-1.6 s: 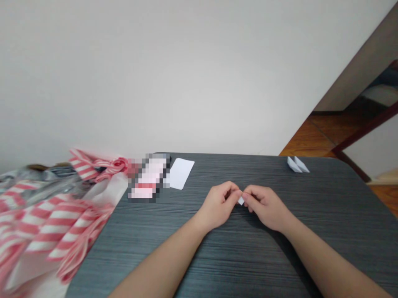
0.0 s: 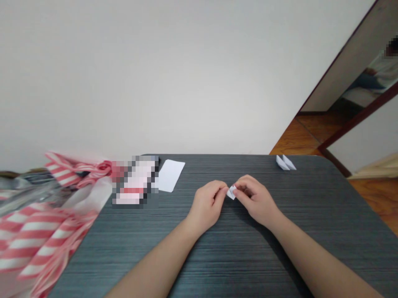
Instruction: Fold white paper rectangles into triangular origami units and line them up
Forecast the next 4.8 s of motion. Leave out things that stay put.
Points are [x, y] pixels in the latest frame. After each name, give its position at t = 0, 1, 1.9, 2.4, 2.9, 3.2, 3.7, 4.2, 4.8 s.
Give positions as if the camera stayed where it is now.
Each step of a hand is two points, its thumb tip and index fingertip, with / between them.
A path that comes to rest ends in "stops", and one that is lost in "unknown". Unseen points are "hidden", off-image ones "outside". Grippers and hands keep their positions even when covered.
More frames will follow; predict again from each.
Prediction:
left hand: [226, 189]/[228, 197] [227, 187]/[228, 188] [231, 192]/[232, 191] [231, 192]/[231, 200] [232, 192]/[230, 203] [232, 191]/[230, 202] [231, 192]/[230, 202] [228, 188]/[227, 199] [226, 184]/[226, 191]
right hand: [235, 191]/[233, 192] [240, 186]/[241, 188] [234, 193]/[237, 198] [234, 194]/[234, 202] [233, 195]/[234, 200] [234, 194]/[235, 202] [234, 196]/[234, 203] [235, 193]/[235, 202] [239, 188]/[241, 196]

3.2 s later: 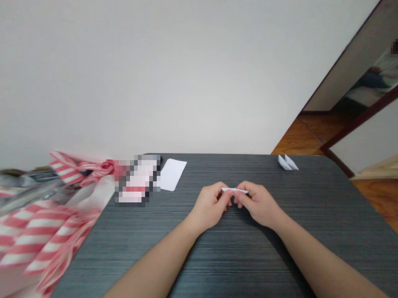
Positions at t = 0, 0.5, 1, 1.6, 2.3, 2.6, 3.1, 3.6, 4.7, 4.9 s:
left hand: [233, 191]/[231, 202] [232, 191]/[231, 202] [229, 188]/[228, 199] [227, 184]/[227, 191] [225, 182]/[229, 189] [224, 184]/[230, 185] [227, 187]/[233, 182] [227, 187]/[233, 184] [236, 196]/[238, 193] [235, 194]/[237, 188]
right hand: [235, 194]/[236, 202] [235, 195]/[235, 203] [236, 193]/[236, 201] [240, 188]/[242, 196] [242, 185]/[238, 192] [241, 186]/[236, 190] [241, 185]/[235, 190] [239, 189]/[237, 184] [239, 187]/[235, 182] [238, 190]/[235, 177]

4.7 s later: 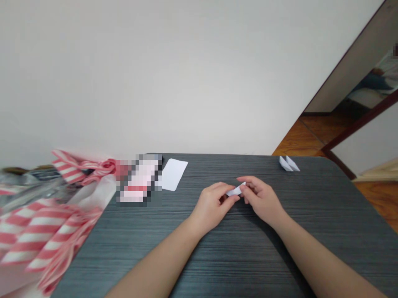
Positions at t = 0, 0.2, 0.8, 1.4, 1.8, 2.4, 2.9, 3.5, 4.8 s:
white folded paper origami unit: [236, 190] [235, 187] [234, 188] [234, 189] [234, 189] [234, 188] [235, 188] [235, 188] [229, 182]
left hand: [238, 197]/[240, 193] [237, 195]/[238, 188] [237, 197]/[238, 191] [237, 197]/[241, 194] [236, 196]/[241, 195] [236, 195]/[243, 190] [235, 195]/[243, 191] [234, 197]/[240, 191] [230, 191]/[234, 189]
right hand: [241, 187]/[237, 182] [240, 190]/[237, 177] [239, 192]/[231, 179] [238, 193]/[230, 186] [238, 192]/[229, 184] [239, 192]/[230, 185] [239, 192]/[229, 184] [240, 192]/[230, 188] [238, 198]/[228, 191]

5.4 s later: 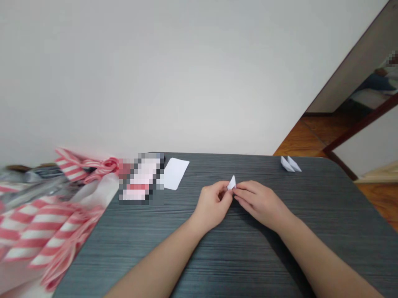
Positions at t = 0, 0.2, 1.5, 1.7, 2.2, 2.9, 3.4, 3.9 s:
left hand: [231, 191]/[237, 189] [232, 193]/[238, 193] [230, 189]/[238, 187] [231, 187]/[237, 186] [228, 183]/[232, 183] [230, 187]/[236, 185] [233, 189]/[239, 193] [233, 189]/[239, 193]
right hand: [238, 198]/[232, 195] [237, 198]/[233, 198] [236, 198]/[231, 194] [236, 198]/[229, 194] [238, 200]/[228, 192] [238, 190]/[235, 193] stops

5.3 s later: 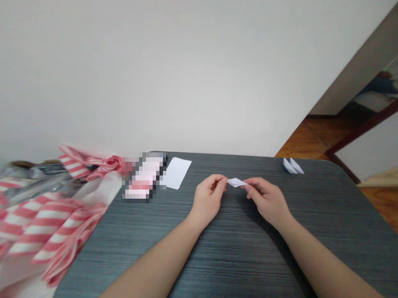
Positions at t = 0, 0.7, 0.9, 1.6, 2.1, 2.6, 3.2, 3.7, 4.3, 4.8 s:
white folded paper origami unit: [236, 182] [261, 163] [291, 154] [285, 163] [283, 165] stops
white rectangular paper sheet: [177, 173] [177, 173] [177, 173] [177, 173] [177, 173] [177, 173] [181, 165] [181, 167] [184, 160] [237, 186]
left hand: [226, 180]/[228, 182] [226, 179]/[229, 181] [227, 181]/[229, 181] [227, 181]/[228, 183] [227, 182]/[228, 184] [225, 183]/[229, 183] [187, 171]/[183, 167] [184, 172]/[182, 176] [173, 158]/[176, 162] [229, 182]/[227, 183]
right hand: [246, 186]/[242, 185] [268, 171]/[266, 175] [297, 162]/[295, 165] [291, 170]/[291, 176] [288, 171]/[291, 177] [260, 179]/[265, 187] [249, 186]/[249, 189] [251, 187]/[249, 189] [251, 187]/[249, 189] [247, 188]/[244, 187]

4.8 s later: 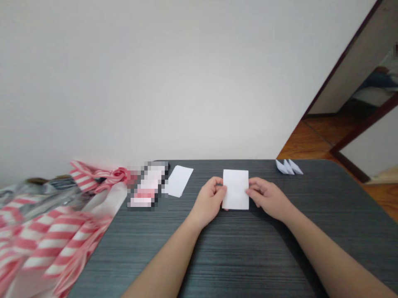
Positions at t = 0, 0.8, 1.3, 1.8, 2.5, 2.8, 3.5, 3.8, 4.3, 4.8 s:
white rectangular paper sheet: [236, 190] [239, 197] [238, 196] [240, 192] [242, 193] [245, 201] [247, 205] [247, 204] [244, 200] [242, 197]
left hand: [228, 186]/[227, 187] [224, 185]/[228, 190] [229, 190]/[227, 183] [232, 190]/[232, 201] [232, 191]/[233, 205] [236, 198]/[236, 213] [238, 201]/[238, 216] [237, 200]/[237, 214] [235, 195]/[235, 209] [233, 193]/[233, 207]
right hand: [246, 191]/[244, 190] [248, 191]/[243, 192] [245, 193]/[241, 189] [247, 188]/[244, 185] [246, 192]/[242, 188] [242, 194]/[239, 195] [242, 192]/[240, 199] [243, 192]/[241, 199] [244, 191]/[246, 202] [246, 190]/[251, 201]

